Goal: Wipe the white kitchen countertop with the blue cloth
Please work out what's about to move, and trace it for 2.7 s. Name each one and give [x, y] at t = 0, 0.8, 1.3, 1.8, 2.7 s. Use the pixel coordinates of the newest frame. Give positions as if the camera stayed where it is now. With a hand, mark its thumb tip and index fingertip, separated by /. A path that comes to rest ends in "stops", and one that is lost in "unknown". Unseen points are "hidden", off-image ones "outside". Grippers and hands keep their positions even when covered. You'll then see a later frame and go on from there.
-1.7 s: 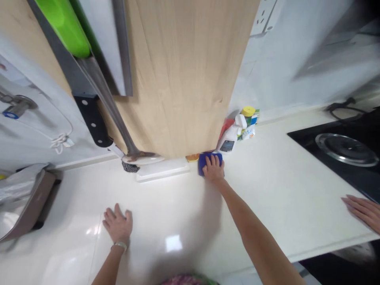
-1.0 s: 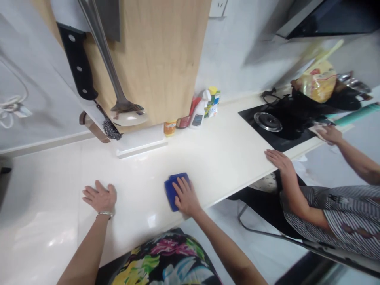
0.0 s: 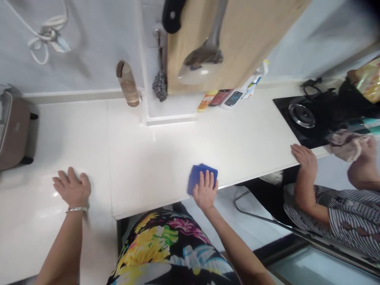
blue cloth: [202, 179] [129, 197] [113, 190] [148, 163] [124, 145]
right hand: [197, 186]/[201, 172] [125, 210]/[119, 192] [112, 201]/[104, 185] [176, 165]/[177, 154] [195, 174]/[196, 165]

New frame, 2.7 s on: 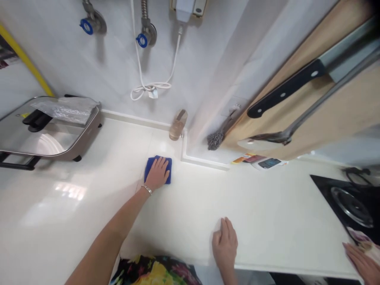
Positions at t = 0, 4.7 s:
blue cloth: [158, 170] [27, 180]
left hand: [168, 170]/[168, 161] [43, 170]/[34, 167]

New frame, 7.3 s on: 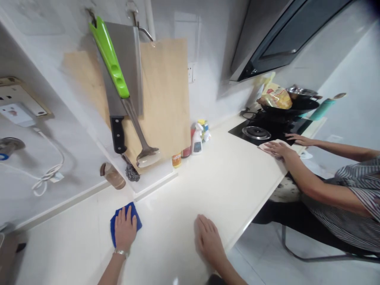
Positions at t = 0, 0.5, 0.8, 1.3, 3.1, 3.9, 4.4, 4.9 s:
blue cloth: [125, 223] [177, 222] [201, 210] [200, 211] [199, 173] [219, 220] [219, 219] [220, 215]
left hand: [133, 217]/[129, 207] [184, 217]/[179, 205] [207, 206]/[204, 195] [143, 239]/[134, 233] [143, 241]/[132, 235] [145, 240]/[134, 233] [147, 237]/[136, 230] [148, 237]/[136, 231]
right hand: [203, 236]/[196, 219] [211, 234]/[205, 220] [229, 221]/[226, 207] [194, 214]/[192, 201] [195, 174]/[194, 167] [218, 225]/[211, 209] [216, 223]/[210, 207] [215, 220]/[209, 204]

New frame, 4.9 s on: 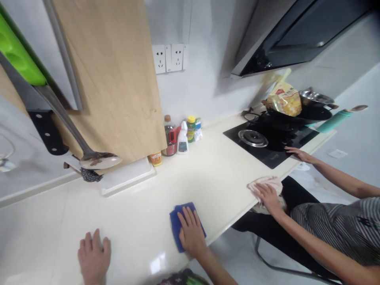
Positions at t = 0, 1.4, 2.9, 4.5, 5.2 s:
blue cloth: [187, 226] [173, 166] [197, 231] [169, 192] [111, 237]
right hand: [181, 229]/[178, 213] [168, 169]/[169, 161] [193, 233]/[193, 217] [164, 193]/[169, 182] [101, 246]/[105, 226]

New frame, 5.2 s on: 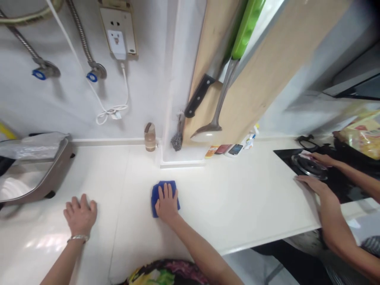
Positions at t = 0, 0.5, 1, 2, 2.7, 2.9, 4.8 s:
blue cloth: [164, 198] [165, 211] [156, 210] [148, 162] [145, 182] [131, 195] [90, 159]
left hand: [94, 202]/[86, 195] [156, 212]/[156, 200] [169, 221]/[167, 199] [156, 163]/[155, 155] [155, 183]/[154, 173] [142, 195]/[142, 184] [100, 158]/[101, 151]
right hand: [157, 202]/[160, 188] [198, 230]/[195, 216] [199, 236]/[196, 221] stops

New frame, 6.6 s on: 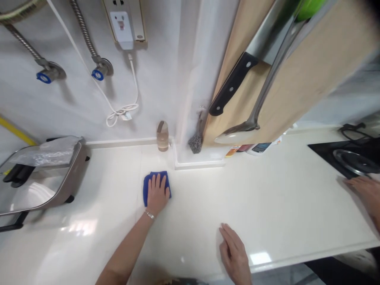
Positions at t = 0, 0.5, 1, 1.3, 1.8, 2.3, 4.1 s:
blue cloth: [157, 188] [162, 163] [171, 201] [199, 234] [217, 239] [248, 231] [258, 163]
left hand: [166, 188]/[164, 176] [171, 162]/[169, 154] [183, 206]/[182, 192] [213, 248]/[216, 228] [202, 228]/[209, 216] [176, 196]/[171, 184] [181, 211]/[175, 199]
right hand: [224, 244]/[220, 230] [225, 243]/[221, 228] [227, 243]/[221, 229] [234, 244]/[228, 231] [226, 245]/[222, 229] [239, 233]/[238, 217] [251, 161]/[254, 155]

